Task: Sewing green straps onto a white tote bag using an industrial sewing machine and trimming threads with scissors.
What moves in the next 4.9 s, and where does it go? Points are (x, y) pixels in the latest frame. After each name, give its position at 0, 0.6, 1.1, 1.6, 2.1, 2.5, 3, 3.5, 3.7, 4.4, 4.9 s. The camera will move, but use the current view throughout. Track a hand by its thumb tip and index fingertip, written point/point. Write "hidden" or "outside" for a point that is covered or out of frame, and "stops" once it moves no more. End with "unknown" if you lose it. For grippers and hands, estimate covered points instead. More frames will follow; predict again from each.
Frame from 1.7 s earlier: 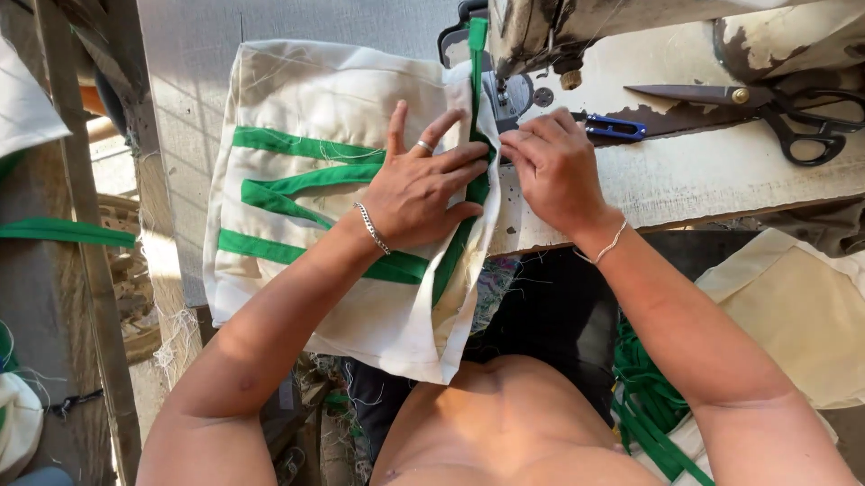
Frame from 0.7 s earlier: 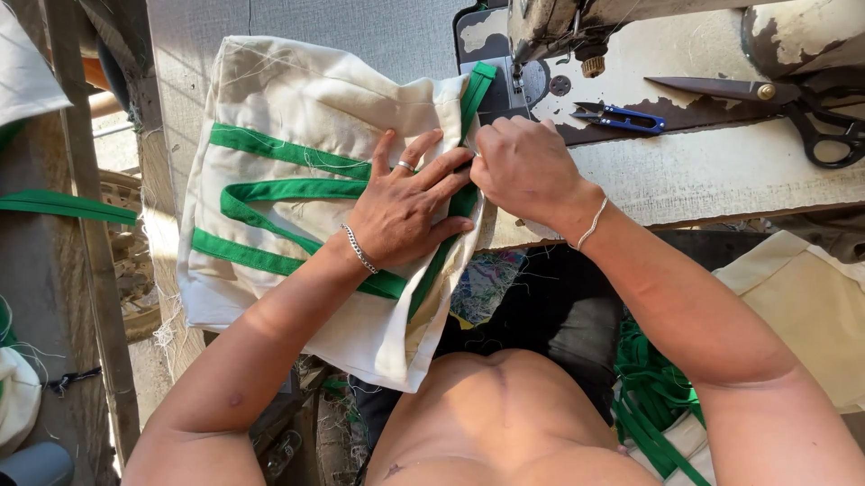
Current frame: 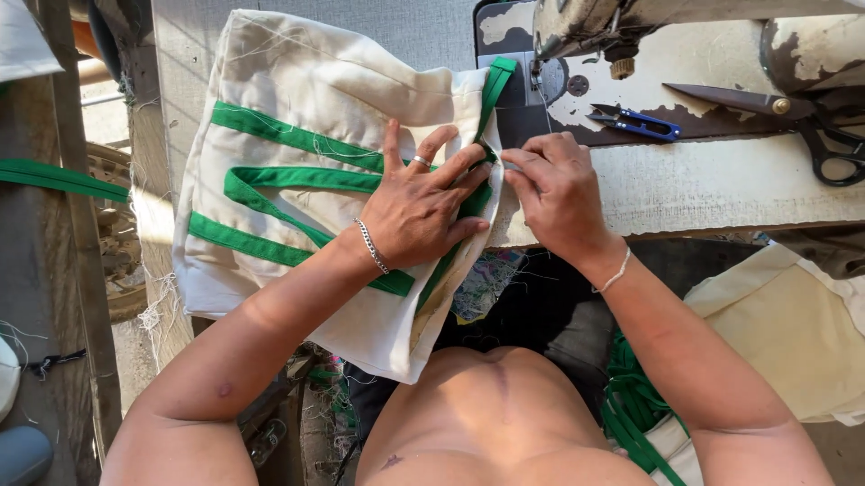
white tote bag with green straps: (338, 192) (332, 202) (348, 195) (354, 198) (353, 195) (359, 194) (366, 191) (399, 167) (394, 177) (399, 165) (396, 160)
left hand: (490, 222)/(490, 172) (478, 205)/(479, 165) (468, 142)/(477, 115) (474, 161)/(461, 132) (480, 178)/(477, 146) (502, 188)/(476, 154) (505, 172)/(482, 150) (535, 133)/(524, 102) (537, 149)/(521, 118) (547, 139)/(532, 112) (545, 141)/(534, 106)
right hand: (507, 168)/(503, 155) (490, 186)/(480, 170) (487, 177)/(491, 173) (490, 182)/(482, 164) (502, 178)/(495, 168) (502, 213)/(502, 201) (558, 103)/(550, 103) (534, 118)/(536, 94) (533, 132)/(537, 113) (533, 130)/(551, 90) (533, 134)/(543, 90)

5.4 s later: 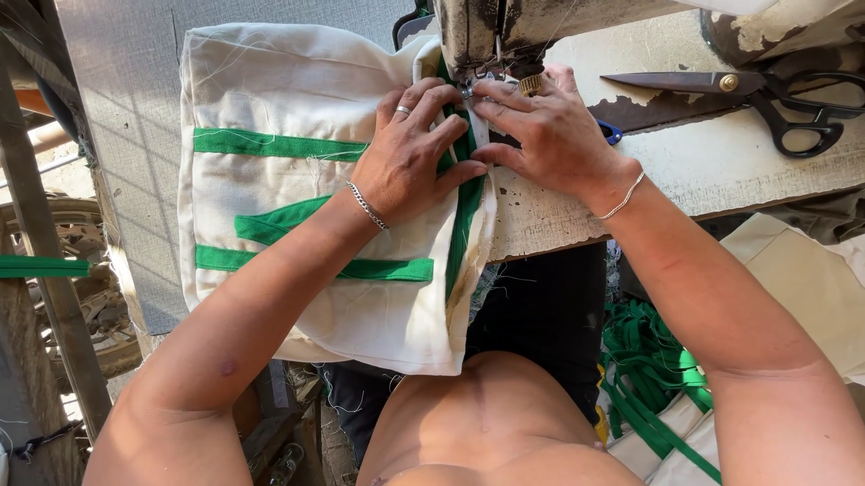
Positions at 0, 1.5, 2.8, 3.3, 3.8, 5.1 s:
white tote bag with green straps: (335, 197) (336, 184) (337, 204) (332, 210) (337, 218) (343, 213)
left hand: (489, 164)/(459, 132) (469, 267)/(457, 241) (457, 334)/(462, 284) (455, 299)/(446, 302) (476, 313)/(466, 318) (483, 211)/(473, 134)
right hand: (476, 152)/(472, 98) (449, 317)/(481, 320) (460, 367)/(456, 381) (447, 366)/(441, 357) (457, 350)/(456, 351) (466, 365)/(478, 390)

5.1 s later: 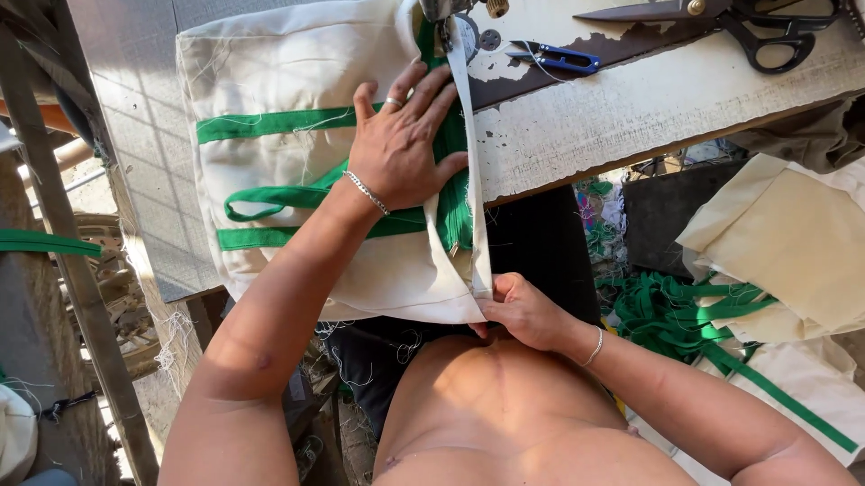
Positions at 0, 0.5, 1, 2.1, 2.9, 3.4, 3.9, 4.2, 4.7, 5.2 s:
left hand: (470, 155)/(455, 82) (467, 148)/(451, 81) (461, 141)/(447, 85) (472, 136)/(452, 78) (477, 137)/(457, 78) (475, 135)/(460, 75) (478, 135)/(464, 71) (472, 133)/(459, 73) stops
right hand: (467, 305)/(481, 329) (479, 302)/(498, 317) (456, 108)/(455, 77) (463, 122)/(452, 71) (513, 62)/(525, 45) unknown

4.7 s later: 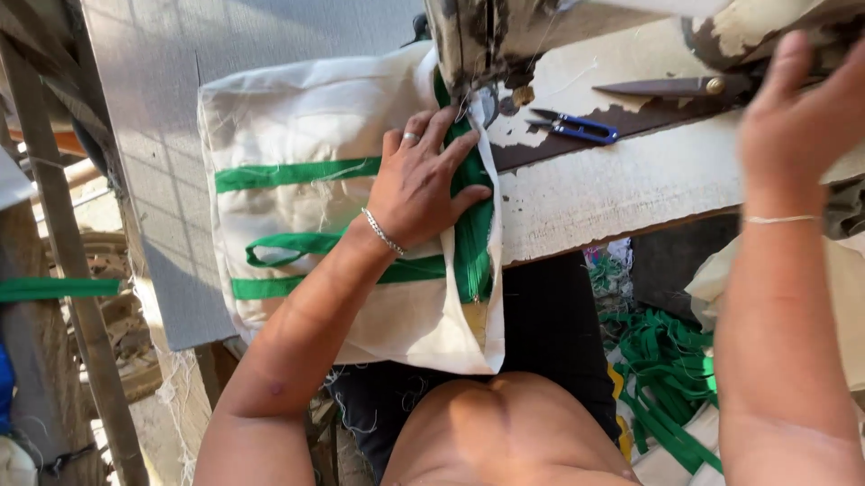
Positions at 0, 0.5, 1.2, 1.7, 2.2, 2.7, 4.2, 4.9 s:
white tote bag with green straps: (354, 209) (357, 210) (352, 213) (351, 209) (352, 208) (351, 220) (350, 226) (353, 235)
blue thread snips: (576, 127) (576, 127) (576, 127) (497, 113) (539, 124) (580, 135) stops
left hand: (488, 193)/(478, 136) (488, 190)/(479, 132) (490, 197)/(481, 133) (484, 196)/(477, 134) (486, 190)/(479, 133) (487, 387)/(477, 319) (479, 390)/(493, 313) (463, 356)/(494, 341)

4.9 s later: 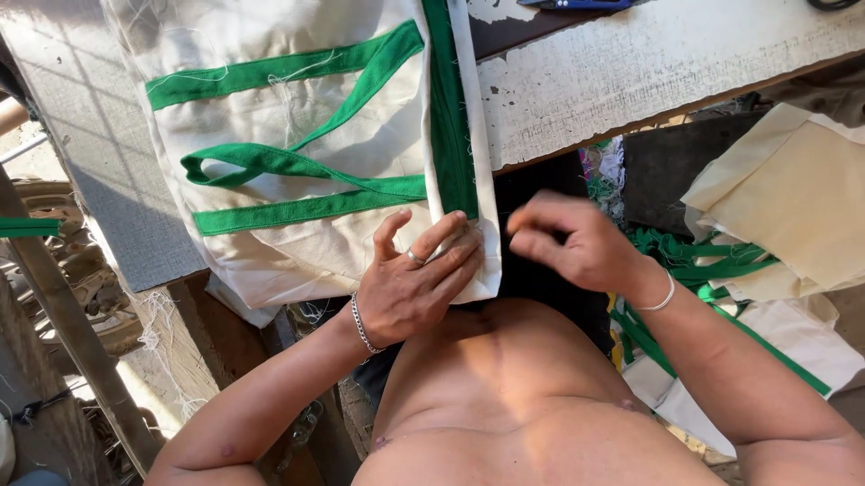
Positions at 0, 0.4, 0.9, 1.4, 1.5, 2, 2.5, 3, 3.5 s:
white tote bag with green straps: (318, 135) (326, 137) (319, 111) (335, 124) (333, 125) (340, 76) (313, 7) outside outside
left hand: (454, 268)/(487, 251) (499, 269)/(502, 208) (465, 215)/(473, 152) (485, 220)/(491, 162) (484, 226)/(492, 167) (477, 195)/(492, 146) (448, 105)/(466, 52) (460, 140)/(458, 68) (466, 161)/(468, 73)
right hand: (510, 246)/(515, 227) (509, 253)/(485, 237) (516, 247)/(480, 237) (520, 247)/(500, 241) (520, 247)/(502, 241) (526, 221)/(497, 209) (493, 133)/(465, 121) (475, 109)/(456, 87) (481, 123)/(466, 111)

